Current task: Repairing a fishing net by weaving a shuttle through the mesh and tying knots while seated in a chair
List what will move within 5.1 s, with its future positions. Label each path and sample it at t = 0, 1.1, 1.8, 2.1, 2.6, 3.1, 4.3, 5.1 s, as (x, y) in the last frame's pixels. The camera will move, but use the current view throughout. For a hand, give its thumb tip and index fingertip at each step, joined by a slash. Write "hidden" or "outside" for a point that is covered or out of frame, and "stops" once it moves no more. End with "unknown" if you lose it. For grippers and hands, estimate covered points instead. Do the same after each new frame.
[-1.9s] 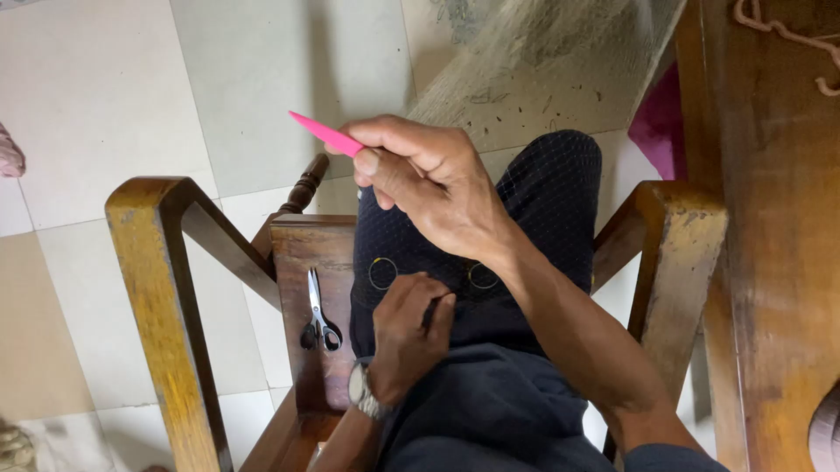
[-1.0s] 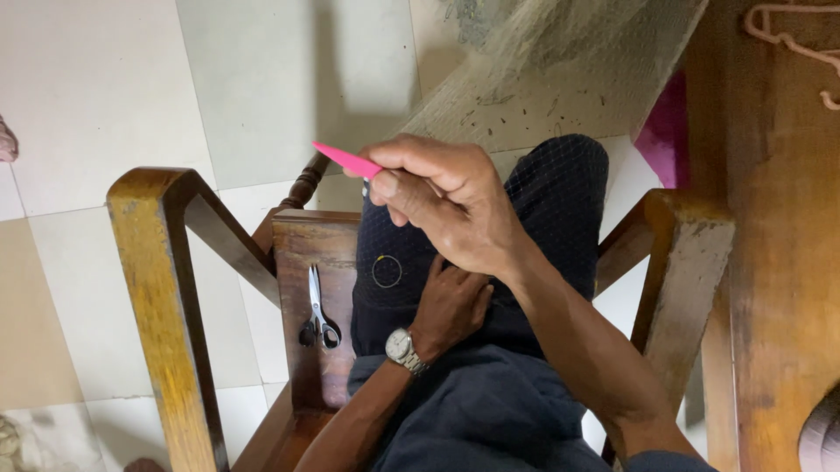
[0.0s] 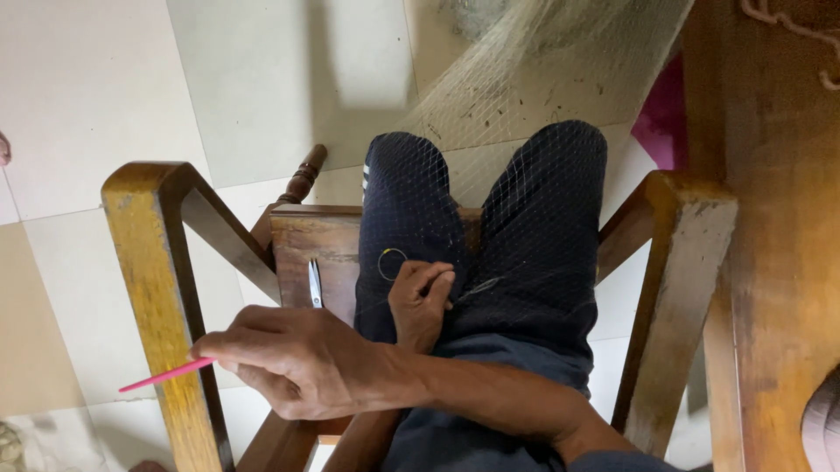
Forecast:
pink netting shuttle: (199, 363) (472, 268) (433, 251) (447, 254) (454, 273) (432, 308) (432, 59) (438, 67)
fine mesh fishing net: (545, 79) (526, 68) (525, 67) (515, 64) (514, 67) (515, 64) (558, 56) (578, 58)
left hand: (448, 273)/(451, 269) (443, 266)/(444, 261) (450, 264)/(450, 265) (451, 265)/(449, 262) (450, 265)/(450, 263) (448, 267)/(449, 266) (444, 296)/(437, 303) (449, 292)/(443, 295)
right hand: (236, 358)/(201, 349) (492, 276)/(474, 265) (436, 254)/(433, 246) (451, 258)/(439, 249) (465, 267)/(463, 274) (432, 297)/(423, 295) (433, 53)/(411, 67) (439, 52)/(420, 64)

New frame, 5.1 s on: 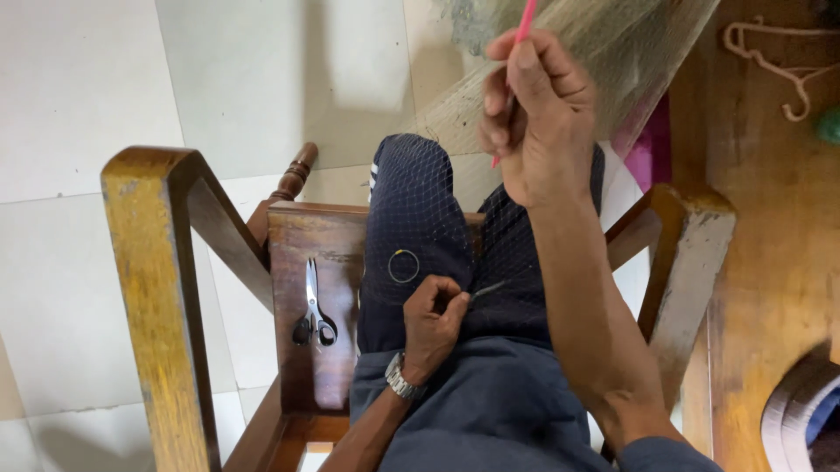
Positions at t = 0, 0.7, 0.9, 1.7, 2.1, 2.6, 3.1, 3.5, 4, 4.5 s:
pink netting shuttle: (516, 66) (496, 241) (493, 261) (491, 265) (452, 274) (413, 304) (389, 349) (283, 399) (507, 60) (491, 162)
fine mesh fishing net: (604, 72) (554, 73) (553, 68) (550, 57) (556, 48) (544, 18) outside outside outside outside
left hand: (465, 293)/(459, 296) (443, 279)/(447, 281) (444, 279)/(446, 276) (436, 272)/(439, 276) (440, 275)/(444, 276) (435, 278)/(439, 283) (443, 276)/(446, 277) (454, 283)/(454, 280) (460, 295)/(459, 297) (461, 281)/(459, 271)
right hand: (522, 51)/(495, 61) (399, 368)/(393, 352) (514, 259)/(498, 260) (503, 260)/(493, 261) (460, 275)/(454, 266) (431, 298)/(425, 302) (322, 411)/(323, 406) (320, 352)/(313, 339) (501, 68)/(478, 40) (499, 177)/(483, 159)

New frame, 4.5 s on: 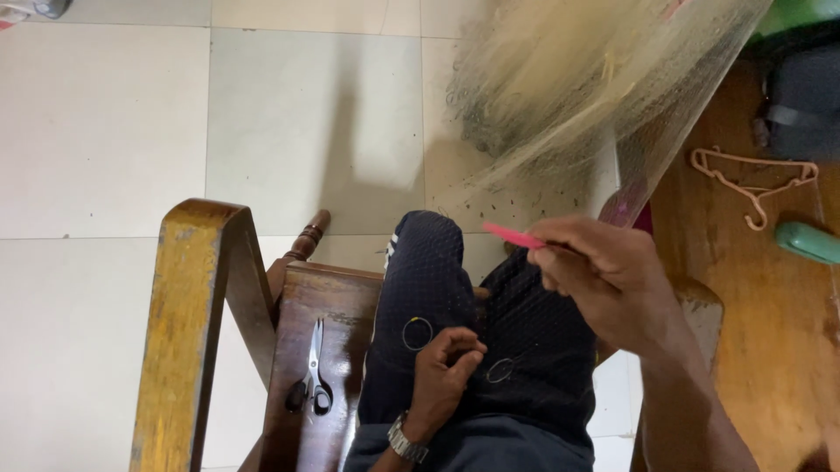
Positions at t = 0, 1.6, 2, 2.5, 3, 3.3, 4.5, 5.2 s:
pink netting shuttle: (532, 243) (320, 460) outside (235, 449) (250, 454) outside (501, 335) (459, 320)
left hand: (479, 352)/(478, 341) (469, 353)/(467, 345) (465, 350)/(470, 345) (471, 354)/(473, 353) (464, 343)/(468, 344) (464, 348)/(470, 350) (464, 347)/(465, 350) (475, 347)/(479, 352)
right hand: (538, 256)/(524, 239) (345, 449)/(330, 447) (297, 451)/(266, 459) (270, 417)/(247, 437) (283, 430)/(263, 439) (265, 471)/(254, 470) (533, 343)/(511, 325) (468, 342)/(467, 316)

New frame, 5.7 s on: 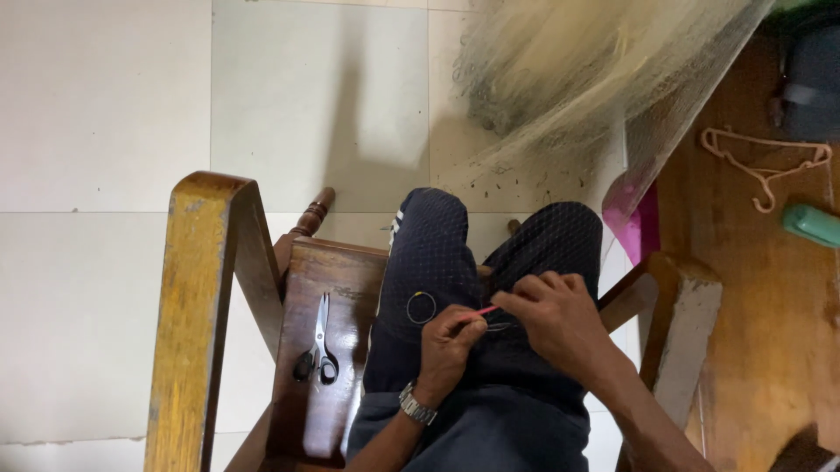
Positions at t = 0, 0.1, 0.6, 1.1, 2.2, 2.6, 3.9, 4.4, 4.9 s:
pink netting shuttle: (491, 309) (497, 318) (480, 356) hidden (484, 315) (362, 471) (508, 335) (449, 315) (415, 368)
left hand: (483, 322)/(484, 326) (483, 322)/(483, 326) (486, 324)/(486, 329) (471, 333)/(471, 344) (457, 324)/(469, 333) (465, 342)/(472, 336) (456, 312)/(471, 334) (466, 326)/(466, 333) (456, 324)/(479, 334)
right hand: (516, 306)/(493, 299) (525, 313)/(504, 309) (483, 353)/(465, 342) unknown

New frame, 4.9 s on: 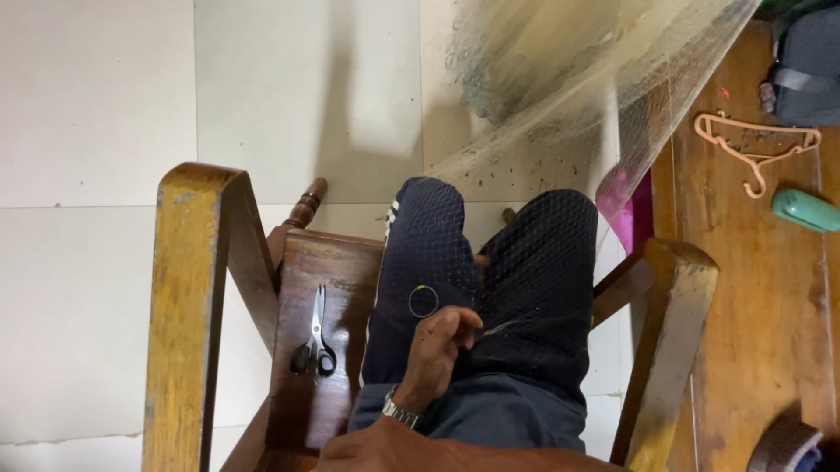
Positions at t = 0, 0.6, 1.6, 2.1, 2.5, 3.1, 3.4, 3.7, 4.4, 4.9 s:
pink netting shuttle: (416, 357) (366, 441) (517, 264) (503, 274) (499, 283) (478, 308) (476, 314) (478, 323) (354, 439) (324, 400)
fine mesh fishing net: (571, 102) (574, 107) (573, 115) (567, 116) (570, 118) (567, 117) (566, 116) (569, 116) (565, 124) (562, 122)
left hand: (456, 313)/(479, 322) (472, 352)/(474, 349) (482, 359)/(490, 359) (481, 358)/(488, 358) (490, 366)/(495, 371) (459, 339)/(448, 340) (462, 332)/(460, 332) (464, 340)/(462, 335) (462, 331)/(455, 331) (464, 329)/(461, 328)
right hand: (335, 467)/outside (379, 436)/(370, 437) (518, 276)/(508, 275) (510, 284)/(496, 285) (507, 293)/(495, 289) (480, 309)/(480, 310) (481, 319)/(468, 314) (477, 333)/(474, 331) (376, 413)/(349, 433) (356, 382)/(329, 389)

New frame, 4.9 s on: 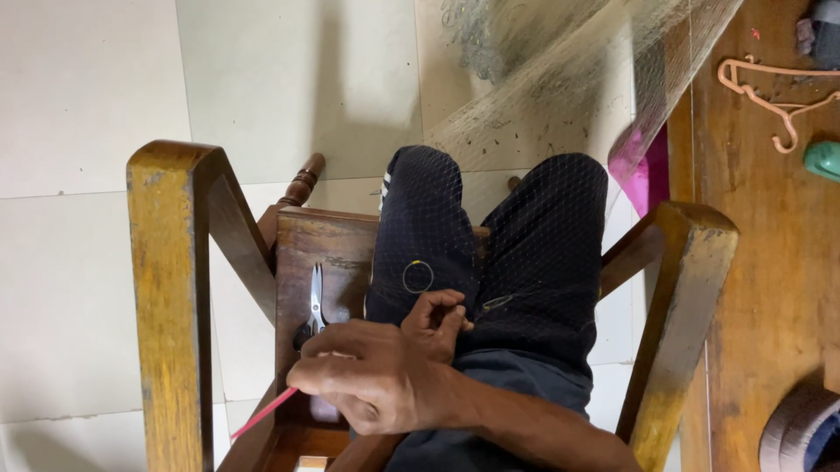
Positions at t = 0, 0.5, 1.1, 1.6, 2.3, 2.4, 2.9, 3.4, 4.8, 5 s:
pink netting shuttle: (289, 392) (278, 383) (272, 386) (270, 391) (497, 294) (495, 295) (443, 276) (327, 378) (360, 191) (398, 165)
fine mesh fishing net: (562, 76) (565, 72) (568, 71) (567, 70) (562, 77) (562, 77) (561, 77) (567, 71) (570, 60) (572, 60)
left hand: (459, 306)/(456, 305) (462, 288)/(465, 281) (462, 288)/(466, 290) (461, 289)/(466, 293) (463, 290)/(465, 288) (463, 290)/(464, 288) (465, 290)/(464, 286) (459, 289)/(460, 291) (448, 281)/(447, 280) (451, 278)/(449, 278)
right hand: (324, 372)/(295, 379) (298, 376)/(281, 371) (290, 377)/(276, 376) (308, 377)/(282, 389) (512, 298)/(503, 291) (512, 298)/(501, 291) (455, 278)/(447, 265) (358, 366)/(336, 366) (367, 205)/(348, 193) (404, 168)/(388, 154)

